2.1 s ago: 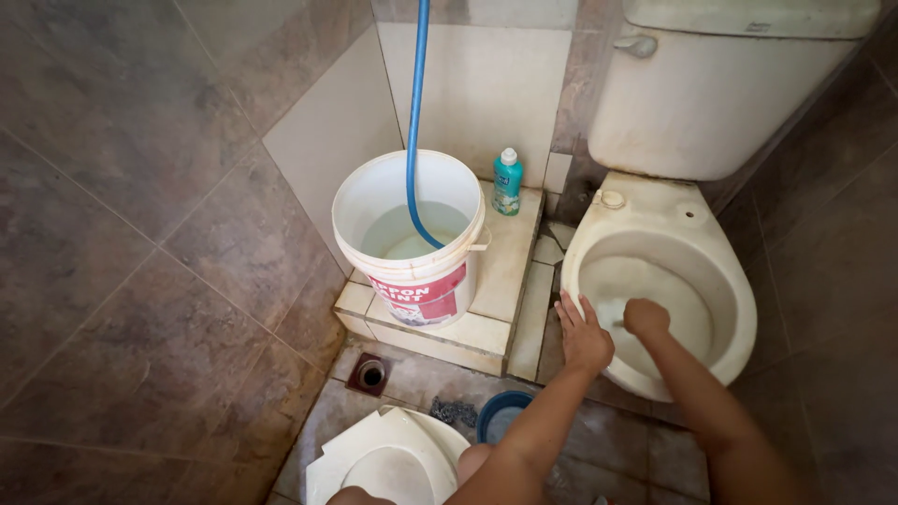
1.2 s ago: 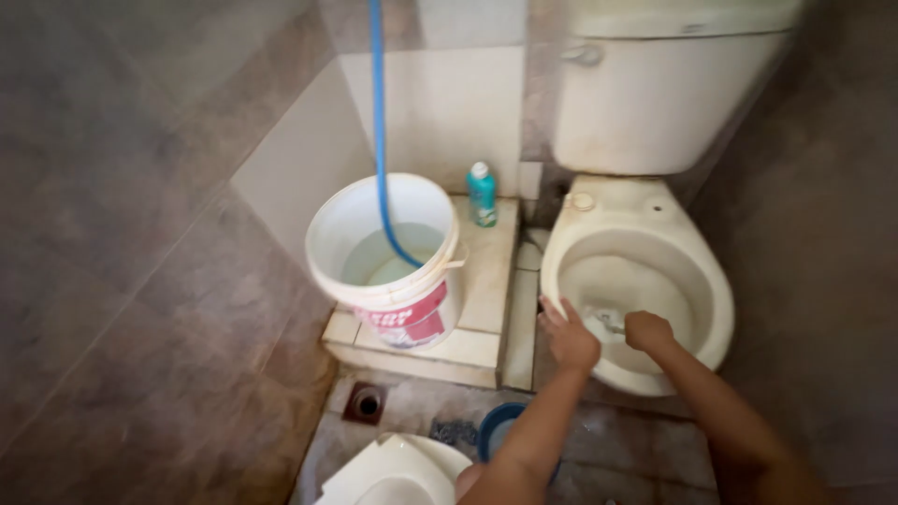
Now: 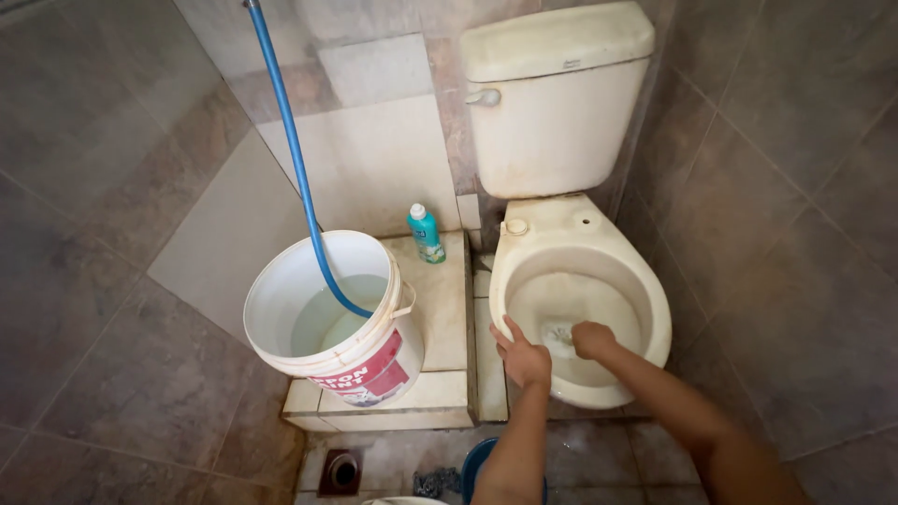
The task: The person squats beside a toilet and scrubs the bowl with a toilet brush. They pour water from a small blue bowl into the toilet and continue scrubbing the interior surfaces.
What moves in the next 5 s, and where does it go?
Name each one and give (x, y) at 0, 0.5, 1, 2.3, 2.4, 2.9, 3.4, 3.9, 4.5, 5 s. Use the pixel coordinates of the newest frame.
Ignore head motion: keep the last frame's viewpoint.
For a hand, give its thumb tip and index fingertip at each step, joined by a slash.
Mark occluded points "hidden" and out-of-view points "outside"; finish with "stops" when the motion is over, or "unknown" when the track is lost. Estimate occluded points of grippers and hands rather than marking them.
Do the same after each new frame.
white toilet brush: (564, 338) (564, 343) (569, 339) (573, 345) (566, 341) (579, 348) (542, 311) stops
left hand: (527, 350)/(505, 317) (528, 349)/(507, 317) (526, 348)/(506, 315) (523, 350)/(503, 317) (521, 351)/(502, 317) (520, 348)/(499, 317) (532, 358)/(500, 319) (533, 382)/(501, 326) stops
right hand: (580, 346)/(581, 346) (578, 357)/(578, 356) (584, 355)/(584, 354) (595, 353)/(597, 349) (581, 354)/(583, 353) (615, 353)/(615, 349) (561, 340)/(561, 333) (562, 343)/(560, 335) (560, 339)/(559, 330) (566, 338)/(567, 330)

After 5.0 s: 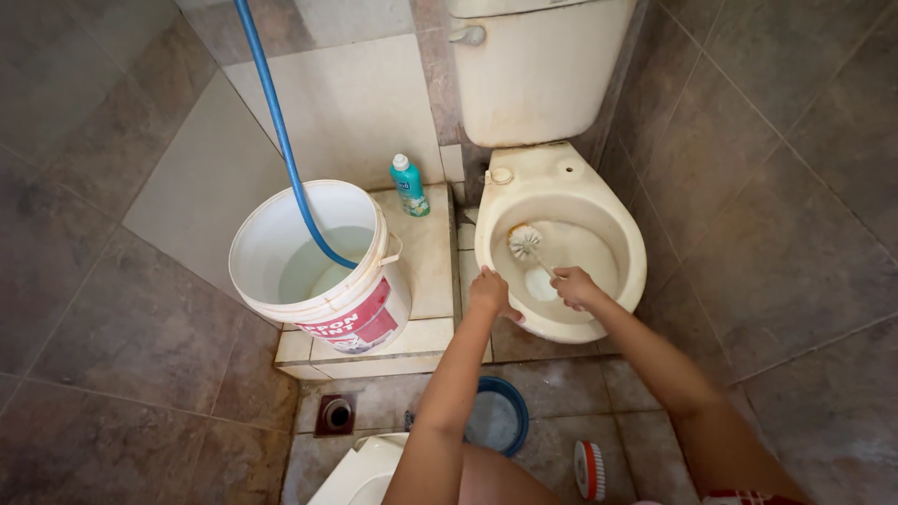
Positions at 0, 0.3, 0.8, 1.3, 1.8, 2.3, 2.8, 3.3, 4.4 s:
white toilet brush: (533, 254) (543, 294) (525, 262) (539, 292) (564, 290) (541, 287) (562, 292) (553, 285) (558, 237)
left hand: (523, 326)/(492, 272) (501, 292)/(479, 269) (420, 252)/(384, 220) (493, 304)/(477, 281) (498, 311)/(480, 281) (503, 313)/(483, 280) (508, 311)/(489, 281) (510, 313)/(491, 282) (513, 312)/(497, 283)
right hand: (553, 279)/(554, 271) (581, 308)/(578, 300) (547, 291)/(543, 284) (571, 302)/(570, 301) (599, 295)/(598, 292) (548, 296)/(552, 294) (609, 285)/(604, 282) (572, 292)/(575, 297) (605, 243)/(605, 247)

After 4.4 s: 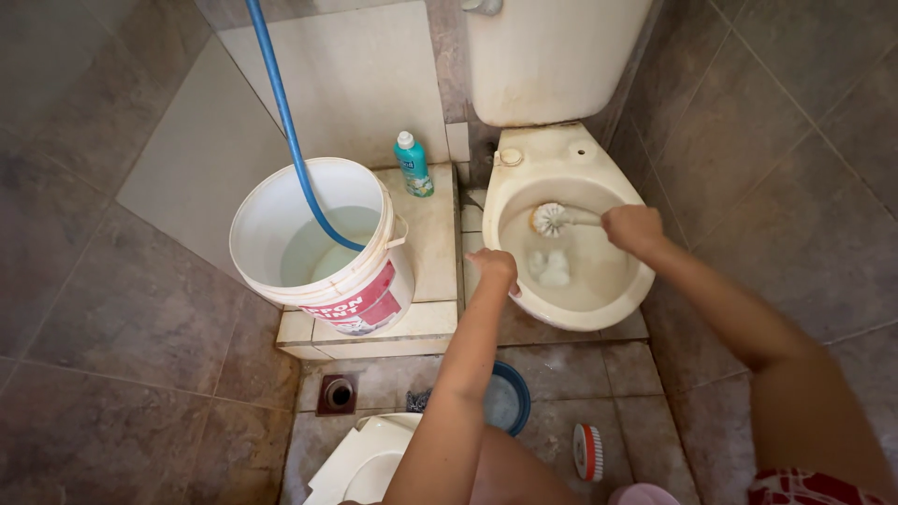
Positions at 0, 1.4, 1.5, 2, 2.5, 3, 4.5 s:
white toilet brush: (565, 220) (563, 257) (572, 254) (568, 251) (583, 234) (554, 264) (561, 272)
right hand: (613, 228)/(613, 232) (594, 263)/(597, 271) (611, 250)/(615, 259) (597, 243)/(605, 247) (618, 208)/(623, 216) (577, 257)/(583, 262) (574, 281)/(582, 281)

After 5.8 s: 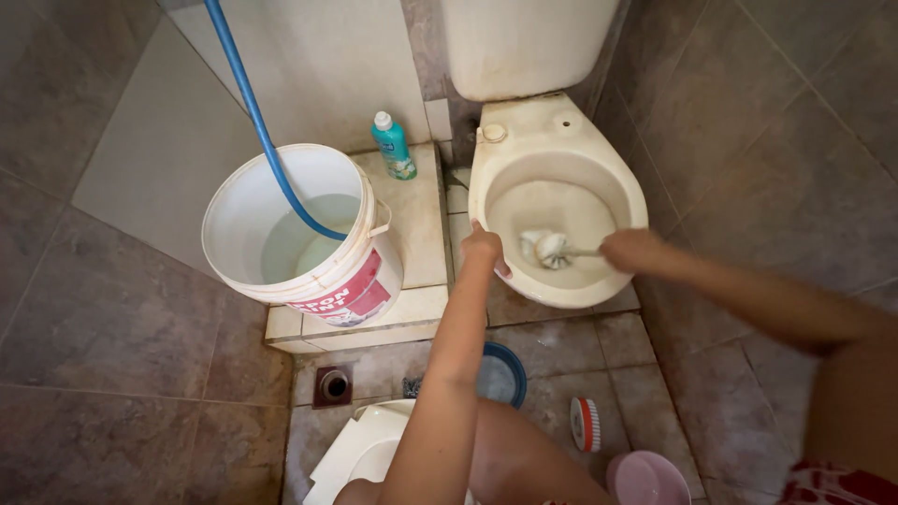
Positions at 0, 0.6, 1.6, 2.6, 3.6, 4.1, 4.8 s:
white toilet brush: (565, 252) (553, 238) (591, 255) (570, 201) (540, 255) (539, 257) (537, 243)
right hand: (611, 257)/(616, 258) (585, 232)/(590, 235) (639, 242)/(646, 241) (620, 203)/(625, 211) (597, 263)/(590, 256) (591, 267)/(586, 262) (580, 252)/(578, 248)

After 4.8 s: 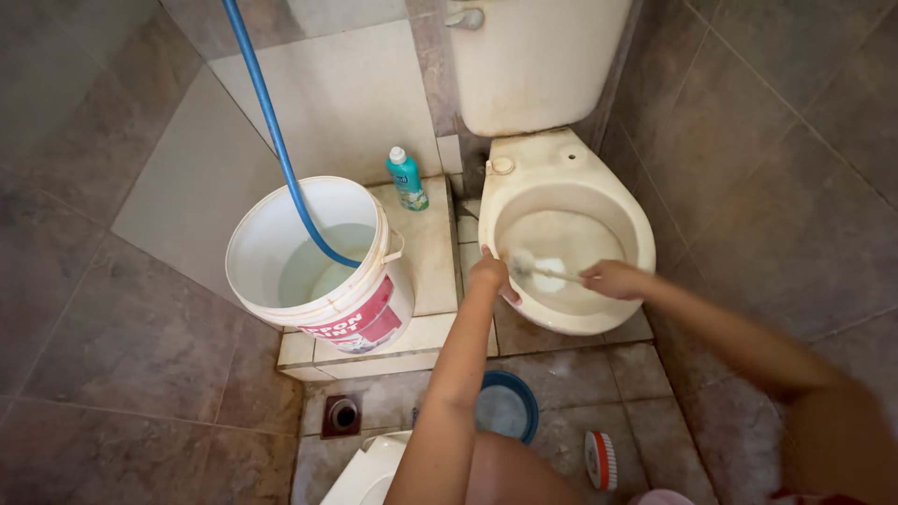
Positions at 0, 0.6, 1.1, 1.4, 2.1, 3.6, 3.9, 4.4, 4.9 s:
white toilet brush: (543, 271) (559, 289) (556, 288) (542, 255) (554, 276) (560, 253) (558, 271) (601, 210) (616, 241)
right hand: (586, 280)/(584, 276) (610, 286)/(608, 283) (601, 290)/(600, 287) (568, 272)/(569, 273) (573, 286)/(577, 289) (593, 248)/(604, 256) (591, 265)/(596, 271) (649, 201)/(656, 208) (634, 228)/(646, 232)

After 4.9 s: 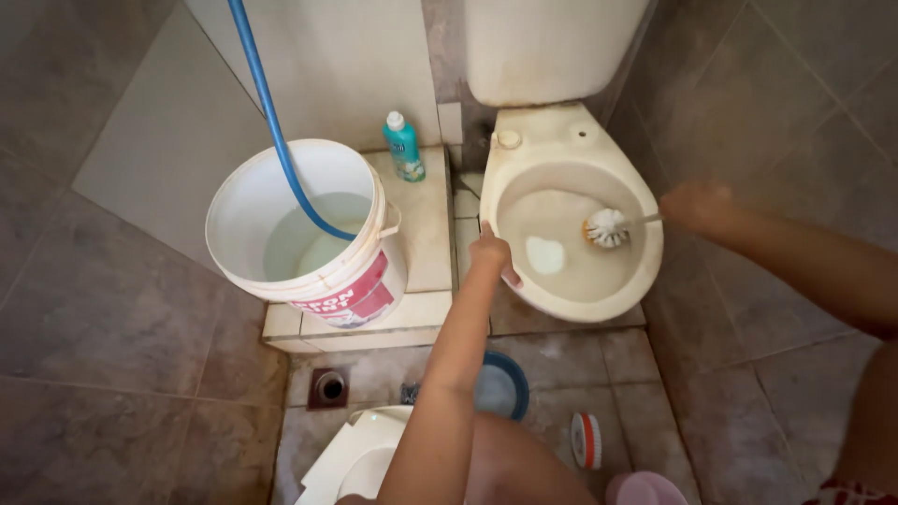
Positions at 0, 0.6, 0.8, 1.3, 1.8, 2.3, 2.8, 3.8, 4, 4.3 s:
white toilet brush: (620, 224) (552, 259) (551, 265) (550, 264) (547, 261) (543, 257) (553, 255) (538, 250) (547, 248) (547, 248)
left hand: (521, 290)/(497, 249) (517, 293)/(496, 246) (515, 292)/(494, 246) (511, 292)/(492, 245) (503, 285)/(485, 266) (508, 284)/(487, 234) (519, 280)/(496, 235) (509, 280)/(496, 227) stops
right hand: (640, 212)/(651, 217) (572, 272)/(576, 274) (563, 273)/(567, 276) (565, 279)/(568, 283) (568, 243)/(566, 231) (565, 255)/(562, 261) (570, 250)/(571, 249) (546, 263)/(549, 261) (561, 255)/(563, 253) (555, 259)/(557, 258)

